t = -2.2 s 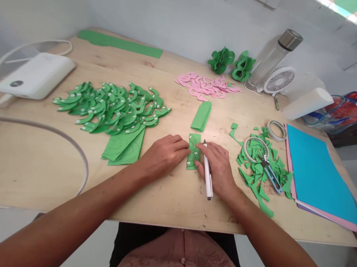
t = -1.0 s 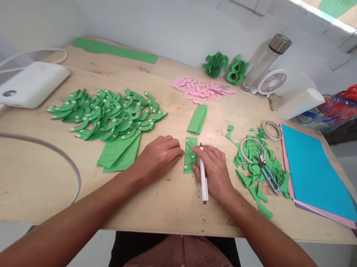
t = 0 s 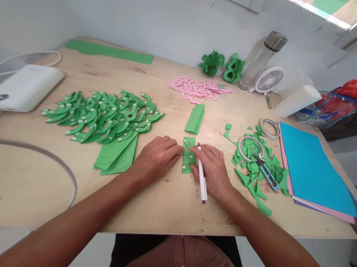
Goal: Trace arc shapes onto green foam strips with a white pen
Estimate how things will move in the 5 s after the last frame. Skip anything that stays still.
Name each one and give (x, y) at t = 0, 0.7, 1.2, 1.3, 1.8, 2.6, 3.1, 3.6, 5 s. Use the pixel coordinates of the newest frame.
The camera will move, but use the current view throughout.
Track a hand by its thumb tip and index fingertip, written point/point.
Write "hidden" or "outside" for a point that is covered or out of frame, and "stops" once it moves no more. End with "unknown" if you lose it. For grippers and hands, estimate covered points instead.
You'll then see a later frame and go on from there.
left hand: (181, 153)/(182, 155) (182, 153)/(182, 155) (182, 153)/(182, 155) (182, 153)/(182, 155) (181, 152)/(182, 156) (181, 152)/(180, 156) (181, 152)/(182, 156) (182, 153)/(183, 155) (181, 164)/(180, 169)

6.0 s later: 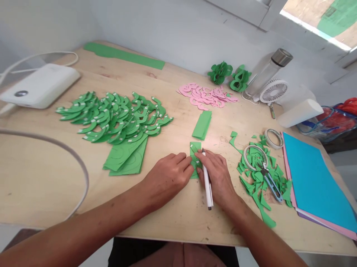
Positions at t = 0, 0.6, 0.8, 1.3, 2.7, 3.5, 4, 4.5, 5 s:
white pen: (207, 182) (206, 182) (206, 182) (205, 181) (226, 162) (218, 159) stops
right hand: (200, 167)/(192, 154) (199, 166)/(192, 155) (199, 166)/(191, 154) (199, 166)/(189, 153) (201, 158)/(200, 156) (195, 156)/(196, 158) stops

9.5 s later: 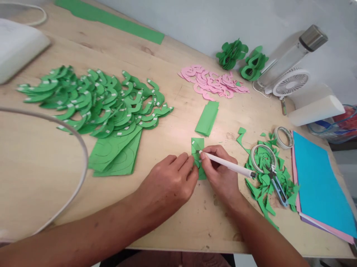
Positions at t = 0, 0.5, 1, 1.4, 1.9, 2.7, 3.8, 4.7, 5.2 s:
white pen: (228, 164) (225, 165) (224, 164) (223, 163) (223, 163) (222, 161) (219, 157) (219, 169) (218, 167)
right hand: (203, 155)/(202, 157) (201, 154)/(200, 156) (201, 154)/(200, 155) (200, 154)/(199, 154) (200, 154)/(199, 153) (199, 154)/(198, 153) (196, 150)/(195, 150) (206, 152)/(198, 142) (204, 152)/(198, 142)

